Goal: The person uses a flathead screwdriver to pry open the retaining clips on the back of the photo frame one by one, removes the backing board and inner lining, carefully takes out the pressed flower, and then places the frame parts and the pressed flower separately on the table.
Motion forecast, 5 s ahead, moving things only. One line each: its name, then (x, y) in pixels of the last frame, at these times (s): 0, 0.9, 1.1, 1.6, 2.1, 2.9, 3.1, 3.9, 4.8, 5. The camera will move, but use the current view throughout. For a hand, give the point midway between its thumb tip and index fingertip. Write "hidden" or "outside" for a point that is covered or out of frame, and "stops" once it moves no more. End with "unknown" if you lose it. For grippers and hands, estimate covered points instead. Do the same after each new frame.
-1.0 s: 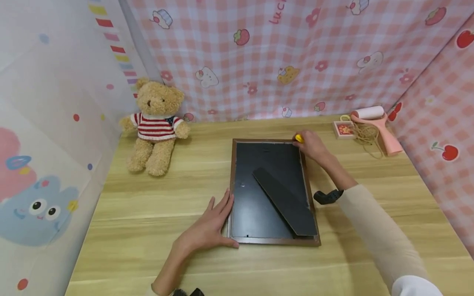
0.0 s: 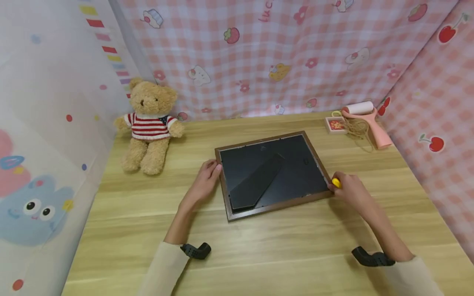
yellow flathead screwdriver: (336, 183) (316, 170) (281, 156) (247, 174) (247, 178) (231, 176) (238, 173) (249, 152) (237, 141) (232, 139)
left hand: (218, 164) (229, 177) stops
right hand: (325, 184) (309, 157) (278, 151) (245, 172) (244, 176) (225, 179) (235, 169) (248, 150) (234, 144) (228, 144)

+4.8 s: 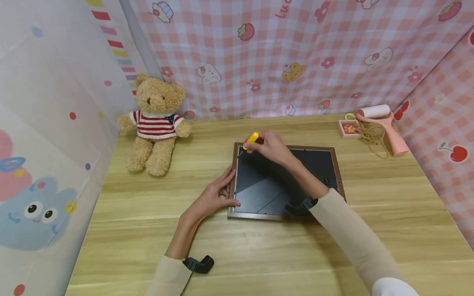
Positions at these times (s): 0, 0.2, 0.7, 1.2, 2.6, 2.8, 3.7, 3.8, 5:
brown wooden photo frame with white mat: (287, 181) (287, 181) (287, 181) (287, 181) (288, 182) (284, 184) (270, 192) (269, 191) (267, 187)
black backing board with stand: (287, 181) (287, 181) (287, 181) (287, 181) (286, 181) (284, 183) (270, 191) (268, 190) (267, 185)
yellow flathead screwdriver: (248, 144) (243, 142) (274, 129) (404, 178) (433, 199) stops
left hand: (237, 184) (237, 184) (237, 183) (238, 183) (241, 144) (236, 146) (229, 181) (228, 178) (229, 170)
right hand: (244, 146) (238, 146) (270, 133) (392, 181) (375, 204) (338, 226) (302, 162) (299, 159) (268, 171)

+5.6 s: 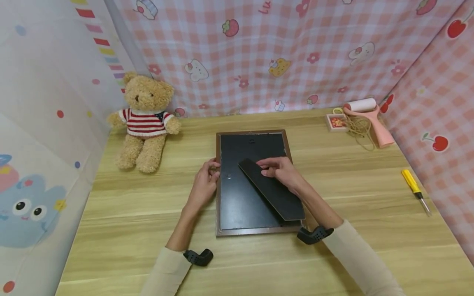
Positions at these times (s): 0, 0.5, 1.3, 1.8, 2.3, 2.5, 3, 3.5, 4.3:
black backing board with stand: (257, 180) (257, 180) (257, 178) (253, 176) (249, 173) (248, 171) (270, 166) (329, 180) (362, 195)
left hand: (219, 169) (219, 170) (223, 171) (220, 169) (218, 165) (213, 159) (231, 146) (285, 158) (323, 174)
right hand: (257, 167) (258, 166) (272, 160) (285, 166) (281, 164) (280, 163) (304, 157) (356, 173) (387, 185)

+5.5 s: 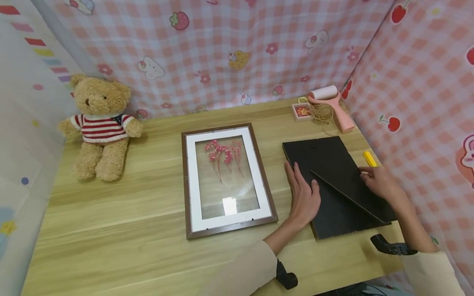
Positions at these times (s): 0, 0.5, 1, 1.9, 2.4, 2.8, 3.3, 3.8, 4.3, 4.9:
thin pale pink pressed flower sprig: (237, 154) (237, 154) (237, 154) (237, 154) (237, 153) (233, 153) (238, 144) (258, 132) (274, 116) (281, 112)
left hand: (299, 169) (303, 164) (302, 166) (198, 168) (193, 171) stops
right hand: (355, 171) (351, 171) (349, 168) (243, 162) (242, 165) (242, 164) (244, 158) (261, 143) (276, 128) (285, 122)

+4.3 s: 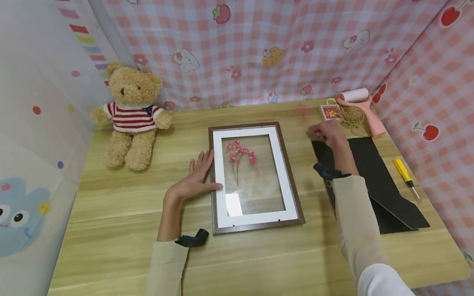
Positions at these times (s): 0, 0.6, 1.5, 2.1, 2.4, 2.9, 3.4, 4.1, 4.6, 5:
small pink pressed flower sprig: (253, 161) (253, 161) (253, 161) (253, 161) (252, 160) (253, 161) (265, 150) (291, 124) (300, 118) (301, 116)
right hand: (305, 129) (312, 123) (290, 133) (259, 161) (258, 168) (258, 168) (269, 159) (289, 133) (299, 126) (301, 124)

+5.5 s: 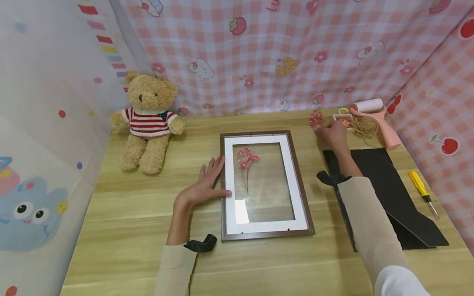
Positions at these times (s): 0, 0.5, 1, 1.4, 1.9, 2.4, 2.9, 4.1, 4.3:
large branched pink pressed flower sprig: (247, 163) (247, 163) (246, 161) (244, 160) (246, 156) (269, 139) (294, 126) (301, 118) (300, 119)
right hand: (312, 134) (275, 151) (245, 179) (247, 181) (253, 175) (273, 158) (293, 145) (305, 133) (302, 132)

